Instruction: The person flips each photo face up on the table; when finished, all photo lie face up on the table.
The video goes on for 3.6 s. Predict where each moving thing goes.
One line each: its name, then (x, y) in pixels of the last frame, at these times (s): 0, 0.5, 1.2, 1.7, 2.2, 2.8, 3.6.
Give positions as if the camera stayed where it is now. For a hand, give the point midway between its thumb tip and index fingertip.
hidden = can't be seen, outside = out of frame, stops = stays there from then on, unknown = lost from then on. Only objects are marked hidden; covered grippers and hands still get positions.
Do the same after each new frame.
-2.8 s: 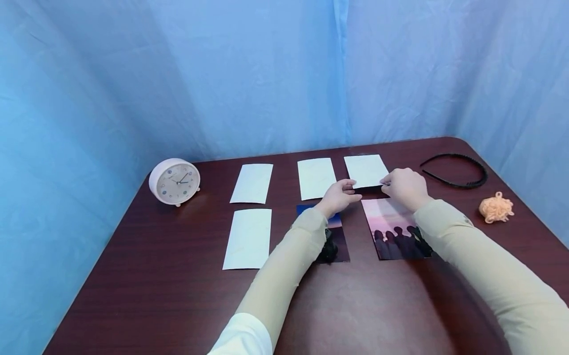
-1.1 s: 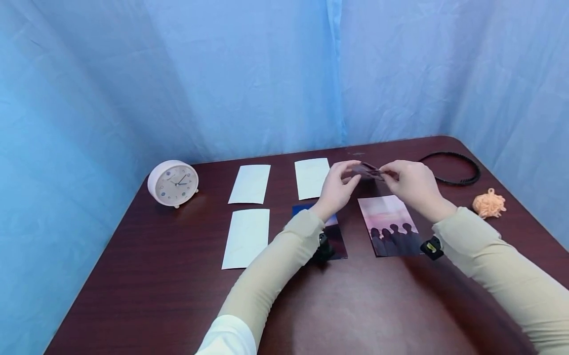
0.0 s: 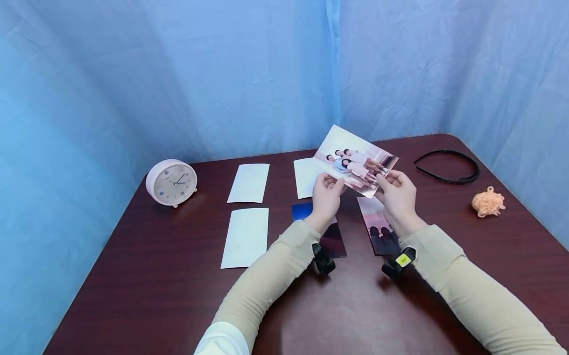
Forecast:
family portrait photo: (356, 161) (350, 163) (345, 181) (349, 175) (352, 170) (356, 164) (359, 155)
left hand: (345, 175) (338, 175) (330, 187) (328, 187) (338, 192) (342, 181) (348, 172)
right hand: (382, 173) (380, 173) (372, 193) (374, 192) (376, 187) (383, 179) (385, 172)

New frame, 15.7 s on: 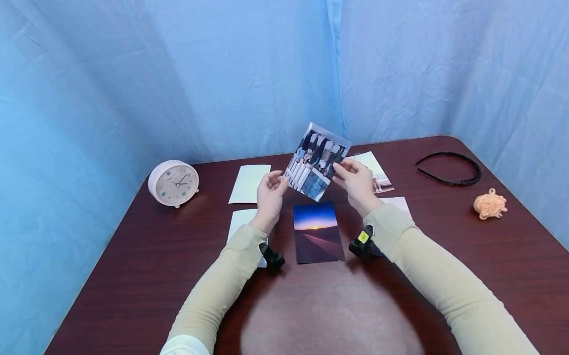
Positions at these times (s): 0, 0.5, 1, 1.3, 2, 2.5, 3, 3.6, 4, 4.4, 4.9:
business group photo: (317, 163) (307, 163) (306, 170) (306, 177) (305, 203) (303, 216) (302, 225) (301, 218) (302, 209) (302, 199) (306, 184)
left hand: (290, 175) (292, 174) (290, 177) (291, 182) (288, 194) (289, 200) (290, 205) (282, 186) (268, 180) (275, 186) (290, 195)
right hand: (340, 164) (330, 172) (330, 169) (341, 170) (339, 175) (325, 200) (326, 211) (326, 207) (328, 203) (330, 199) (333, 189)

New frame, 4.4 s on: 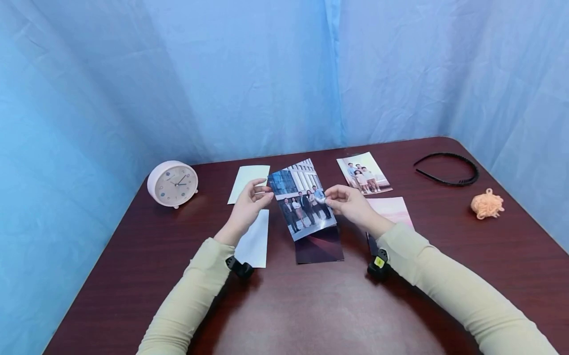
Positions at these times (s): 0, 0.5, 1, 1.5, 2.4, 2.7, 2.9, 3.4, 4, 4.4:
business group photo: (301, 199) (305, 185) (306, 179) (303, 174) (307, 170) (308, 174) (309, 176) (310, 181) stops
left hand: (274, 186) (289, 195) (295, 199) (292, 193) (294, 183) (296, 187) (298, 188) (298, 192) stops
right hand: (329, 199) (332, 189) (333, 184) (332, 186) (330, 181) (331, 183) stops

